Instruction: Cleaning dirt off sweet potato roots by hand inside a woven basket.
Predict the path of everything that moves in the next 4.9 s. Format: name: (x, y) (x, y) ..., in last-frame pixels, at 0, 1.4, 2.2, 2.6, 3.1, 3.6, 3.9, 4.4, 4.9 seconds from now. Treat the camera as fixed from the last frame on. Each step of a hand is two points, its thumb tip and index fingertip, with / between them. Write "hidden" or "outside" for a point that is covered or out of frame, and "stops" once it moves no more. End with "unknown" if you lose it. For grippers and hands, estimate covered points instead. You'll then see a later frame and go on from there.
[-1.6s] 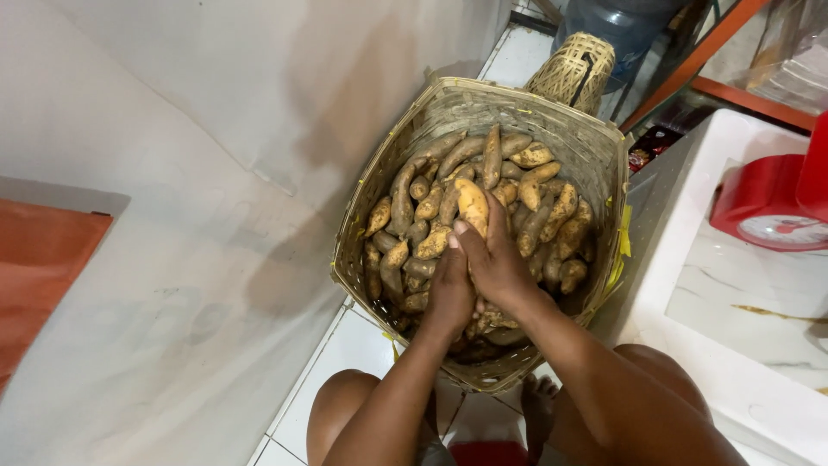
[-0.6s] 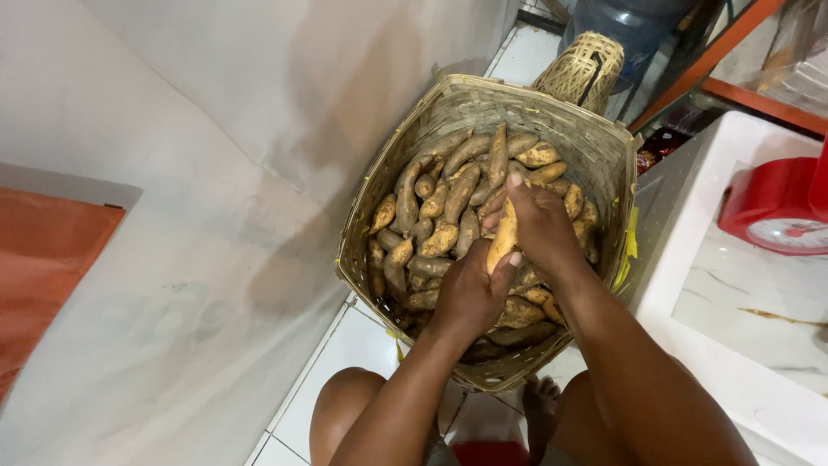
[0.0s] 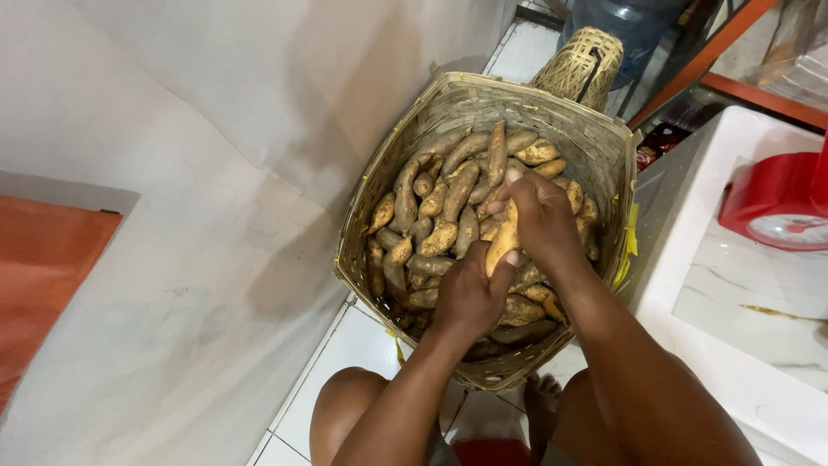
long yellow-orange sweet potato: (505, 239) (493, 253) (482, 251) (494, 250) (448, 214) (459, 230) (448, 246) (443, 245) (451, 234)
left hand: (516, 260)/(502, 261) (476, 242)/(499, 248) (470, 230)/(498, 256) (483, 242)/(499, 248) (404, 213)/(411, 218) (480, 235)/(455, 218) (433, 221)/(432, 217) (421, 208)/(442, 209) (460, 217)/(466, 211)
right hand: (508, 176)/(495, 201) (494, 182)/(472, 215) (470, 205)/(469, 199) (502, 188)/(488, 197) (503, 203)/(498, 212) (463, 298)/(479, 280) (466, 312)/(481, 299) (448, 295)/(466, 263) (451, 296)/(454, 278)

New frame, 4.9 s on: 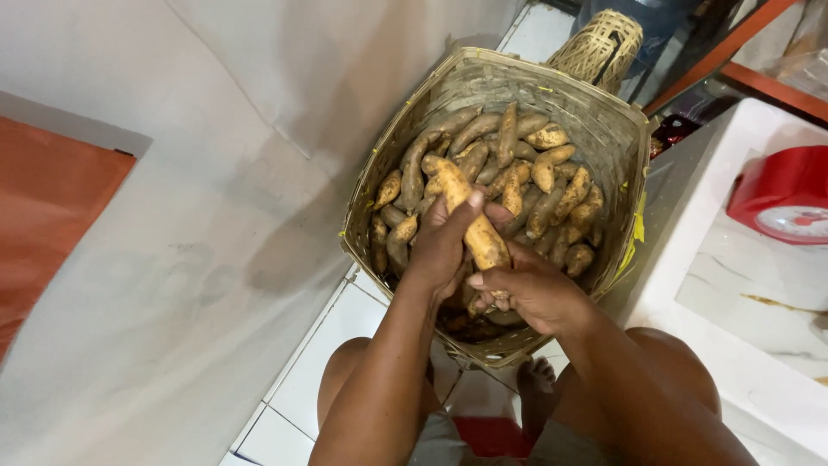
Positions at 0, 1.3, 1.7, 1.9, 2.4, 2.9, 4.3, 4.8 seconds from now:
long yellow-orange sweet potato: (468, 214) (477, 232) (511, 201) (505, 213) (491, 209) (482, 206) (491, 197) (495, 191)
left hand: (480, 196)/(484, 192) (469, 178)/(473, 199) (522, 166)/(507, 180) (507, 142)/(506, 159) (507, 151)/(498, 162) (487, 147)/(487, 159) (528, 177)/(501, 161) (515, 149)/(493, 154)
right hand: (466, 276)/(468, 259) (483, 292)/(474, 251) (507, 276)/(518, 235) (496, 276)/(514, 237) (489, 271)/(508, 231) (483, 264)/(506, 216) (488, 269)/(496, 244) (487, 261)/(494, 239)

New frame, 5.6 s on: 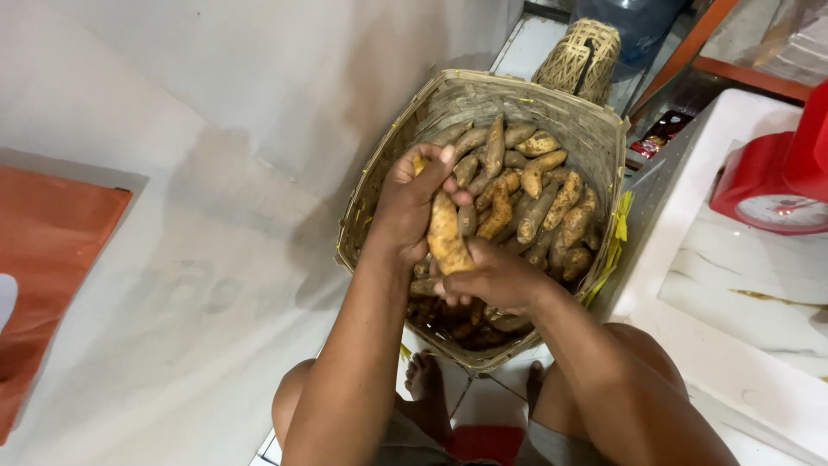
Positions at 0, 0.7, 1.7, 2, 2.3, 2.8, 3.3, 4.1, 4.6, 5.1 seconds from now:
long yellow-orange sweet potato: (441, 217) (441, 209) (448, 209) (439, 222) (459, 206) (442, 215) (439, 213) (448, 217) (444, 210) (446, 209)
left hand: (450, 154)/(446, 159) (431, 142)/(434, 164) (483, 198)/(469, 190) (435, 158)/(434, 168) (488, 213)/(455, 174) (396, 144)/(418, 172) (422, 139)/(431, 164) (440, 154)/(445, 167) (427, 143)/(448, 175) (440, 148)/(441, 168)
right hand: (438, 291)/(431, 278) (449, 280)/(449, 275) (455, 277)/(452, 269) (438, 284)/(445, 274) (448, 279)/(445, 269) (449, 272)/(452, 236) (442, 276)/(436, 267) (455, 283)/(452, 261) (439, 270)/(442, 254) (440, 272)/(449, 241)

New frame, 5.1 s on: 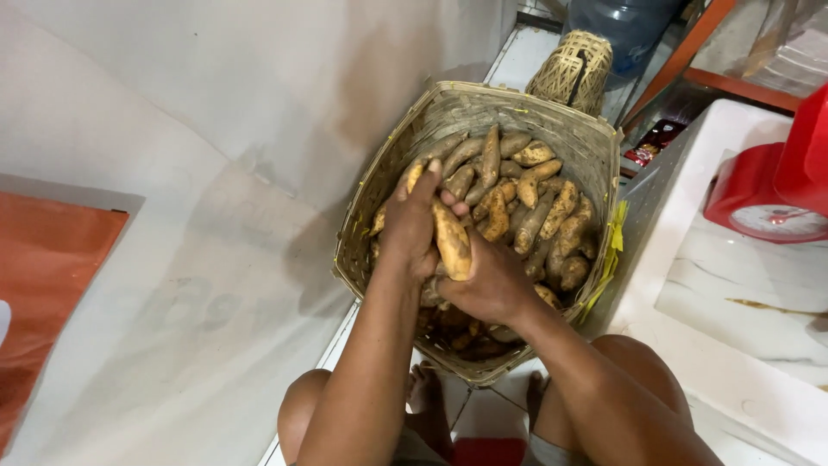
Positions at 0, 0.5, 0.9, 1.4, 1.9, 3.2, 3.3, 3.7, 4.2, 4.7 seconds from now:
long yellow-orange sweet potato: (444, 224) (449, 232) (444, 228) (449, 226) (440, 221) (490, 240) (477, 222) (503, 236) (501, 246) (474, 224)
left hand: (438, 165)/(439, 184) (448, 177)/(450, 189) (434, 164)/(444, 190) (454, 181)/(451, 186) (435, 157)/(434, 179) (469, 226)/(495, 230) (454, 225)/(479, 241) (493, 259)/(492, 265) (501, 272)/(495, 266) (447, 247)/(465, 257)
right hand: (438, 287)/(447, 256) (440, 287)/(445, 260) (432, 286)/(449, 252) (437, 282)/(450, 253) (438, 267)/(457, 239) (508, 185)/(477, 215) (458, 225)/(464, 221) (496, 186)/(489, 221) (486, 195)/(484, 219) (459, 234)/(471, 214)

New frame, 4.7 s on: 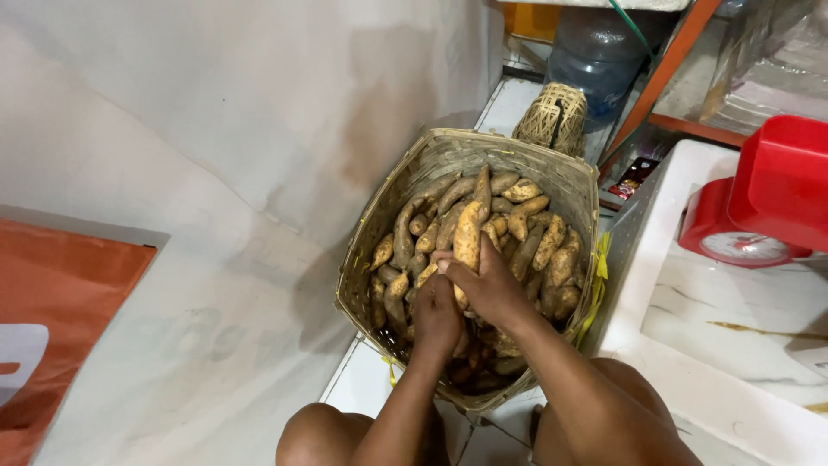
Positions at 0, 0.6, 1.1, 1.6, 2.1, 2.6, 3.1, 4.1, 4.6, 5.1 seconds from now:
long yellow-orange sweet potato: (466, 255) (474, 279) (475, 281) (465, 254) (455, 260) (458, 264) (473, 267) (455, 261) (428, 247) (435, 240)
left hand: (442, 277)/(459, 287) (463, 296)/(478, 312) (479, 312)/(474, 311) (460, 273)/(464, 268) (453, 280)/(463, 284) (461, 292)/(450, 290) (483, 290)/(476, 285) (429, 280)/(423, 262) (433, 251)/(386, 218) (427, 211)/(442, 222)
right hand: (451, 263)/(462, 245) (464, 228)/(451, 253) (454, 240)/(445, 258) (449, 255)/(449, 265) (442, 262)/(452, 274) (452, 260)/(458, 256) (479, 220)/(460, 249) (481, 234)/(478, 252) (458, 299)/(447, 274) (447, 305)/(452, 280)

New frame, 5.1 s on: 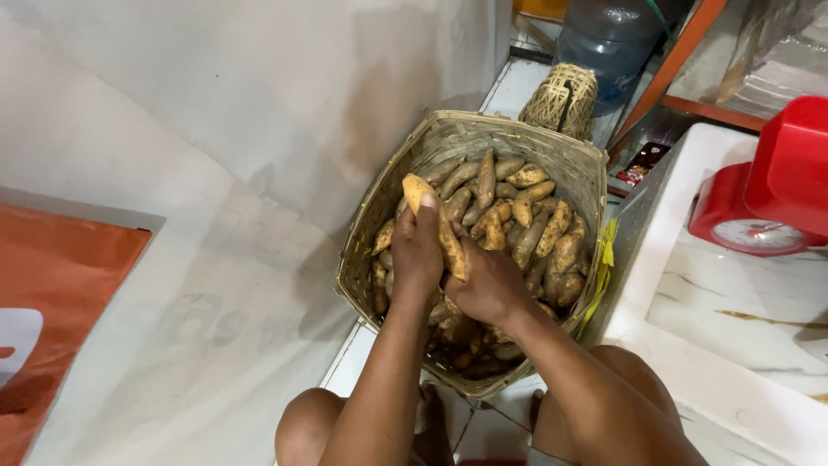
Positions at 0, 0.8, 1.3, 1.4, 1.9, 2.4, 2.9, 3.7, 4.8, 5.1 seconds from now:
long yellow-orange sweet potato: (437, 227) (423, 232) (438, 254) (435, 237) (443, 243) (447, 268) (460, 278) (456, 265) (485, 279) (473, 265)
left hand: (430, 196)/(445, 208) (409, 186)/(395, 195) (453, 194)/(442, 214) (433, 180)/(429, 200) (457, 199)/(449, 212) (461, 239)/(456, 244) (487, 257)/(469, 263) (484, 248)/(471, 239) (492, 301)/(501, 308) (501, 298)/(474, 300)
right hand: (449, 293)/(455, 267) (441, 278)/(452, 253) (419, 317)/(434, 319) (417, 286)/(434, 272) (436, 292)/(441, 290) (450, 347)/(466, 340) (453, 359)/(459, 336) (438, 308)/(437, 298) (478, 232)/(457, 248) (451, 253)/(450, 245)

